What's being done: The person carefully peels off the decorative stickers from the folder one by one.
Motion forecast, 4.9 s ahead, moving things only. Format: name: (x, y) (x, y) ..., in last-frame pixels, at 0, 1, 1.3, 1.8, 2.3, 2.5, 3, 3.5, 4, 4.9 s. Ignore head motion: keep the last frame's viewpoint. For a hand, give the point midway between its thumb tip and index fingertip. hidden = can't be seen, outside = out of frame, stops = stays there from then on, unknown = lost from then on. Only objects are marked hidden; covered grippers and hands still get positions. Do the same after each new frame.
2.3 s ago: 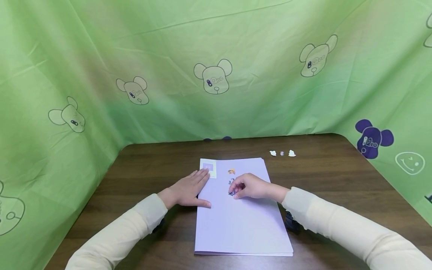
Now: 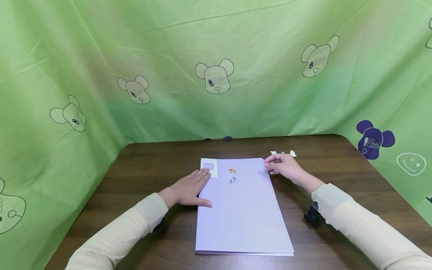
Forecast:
small dark blue sticker: (265, 164) (305, 148) (305, 150) (305, 153) stops
right hand: (276, 164) (315, 150) (316, 150) (316, 153) (316, 154) (316, 154) (316, 154) (316, 153) (315, 150) (264, 163)

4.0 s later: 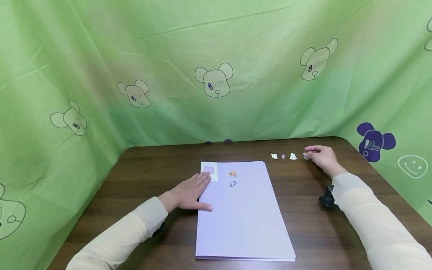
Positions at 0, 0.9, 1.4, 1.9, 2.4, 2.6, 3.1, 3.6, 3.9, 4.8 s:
right hand: (315, 152) (265, 166) (249, 178) (245, 183) (244, 185) (243, 185) (243, 185) (243, 186) (244, 185) (247, 180)

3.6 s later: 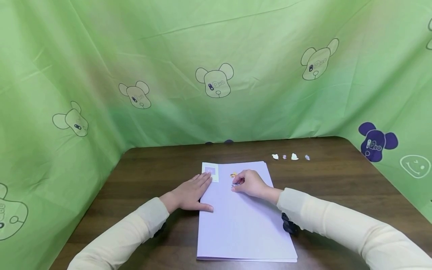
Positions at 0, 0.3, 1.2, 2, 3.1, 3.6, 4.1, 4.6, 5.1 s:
light blue cartoon sticker: (234, 185) (234, 185) (237, 181) (252, 173) (302, 157) (316, 155) (318, 157) stops
right hand: (245, 187) (245, 186) (248, 181) (263, 172) (315, 156) (328, 155) stops

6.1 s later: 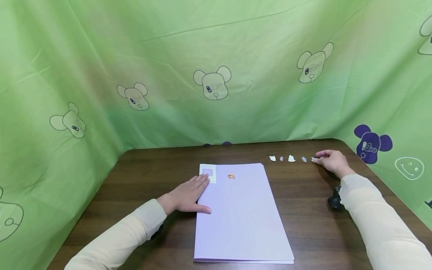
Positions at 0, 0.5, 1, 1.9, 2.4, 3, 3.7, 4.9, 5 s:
orange cartoon sticker: (232, 176) (232, 176) (232, 176) (232, 176) (231, 177) (231, 177) (231, 178) (236, 173) (239, 171)
right hand: (326, 157) (312, 153) (285, 156) (249, 169) (244, 174) (244, 177) (243, 178) (249, 171) (252, 170)

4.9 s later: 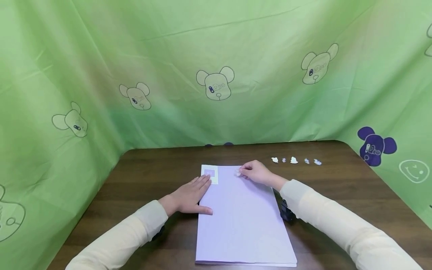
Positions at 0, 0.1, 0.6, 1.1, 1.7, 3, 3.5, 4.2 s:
orange cartoon sticker: (238, 173) (241, 172) (263, 163) (286, 160) (321, 157) (330, 162) stops
right hand: (251, 172) (254, 171) (275, 166) (299, 163) (331, 159) (343, 162) stops

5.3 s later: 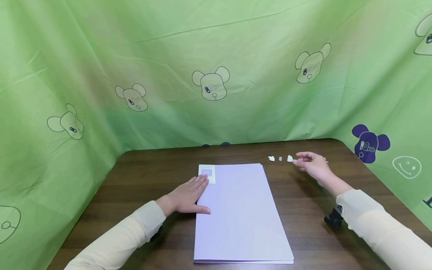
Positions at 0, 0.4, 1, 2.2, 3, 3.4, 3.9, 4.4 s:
lavender folder: (238, 209) (238, 209) (238, 209) (236, 208) (234, 202) (235, 198) (237, 188) (235, 189)
right hand: (306, 158) (281, 168) (251, 192) (243, 198) (233, 178) (231, 167) (236, 147) (253, 144)

